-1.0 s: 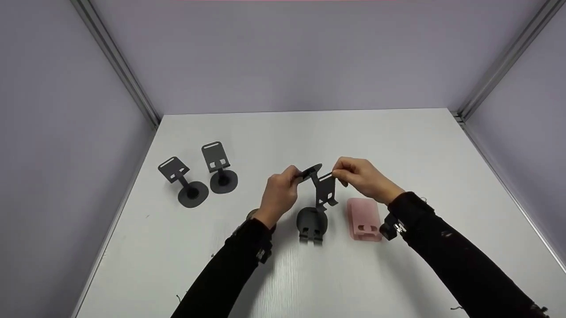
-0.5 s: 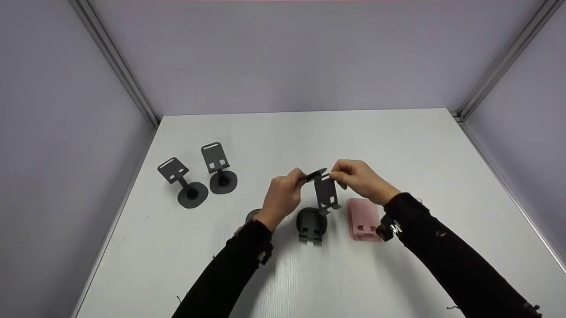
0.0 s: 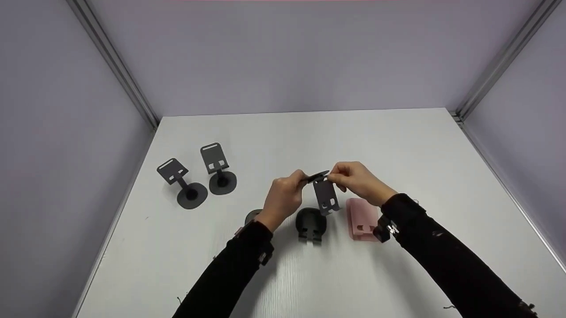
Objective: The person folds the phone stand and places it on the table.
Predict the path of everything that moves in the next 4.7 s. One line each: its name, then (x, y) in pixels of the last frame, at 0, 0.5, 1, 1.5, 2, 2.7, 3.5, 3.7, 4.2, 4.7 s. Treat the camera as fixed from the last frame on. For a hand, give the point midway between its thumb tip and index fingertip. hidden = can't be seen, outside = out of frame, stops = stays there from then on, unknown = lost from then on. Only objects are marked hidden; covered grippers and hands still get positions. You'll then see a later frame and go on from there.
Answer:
dark gray folding phone stand: (322, 190) (318, 187) (311, 182) (311, 183) stops
left hand: (307, 181) (301, 178) (294, 174) (294, 174) (294, 177) (300, 177) stops
right hand: (328, 181) (325, 182) (323, 197) (325, 200) (324, 200) (322, 198) (320, 201) (319, 201) (318, 197) (320, 195)

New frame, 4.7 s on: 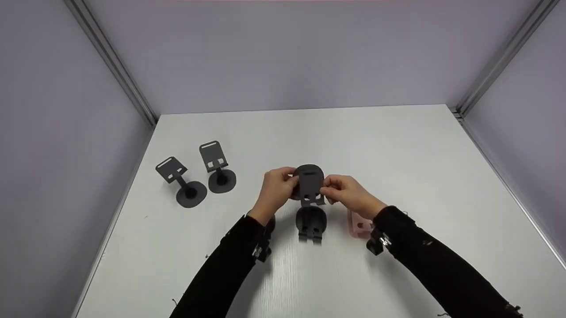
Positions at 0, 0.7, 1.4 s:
dark gray folding phone stand: (309, 184) (332, 168) (353, 173)
left hand: (301, 176) (288, 179) (251, 176)
right hand: (320, 192) (342, 174) (364, 177)

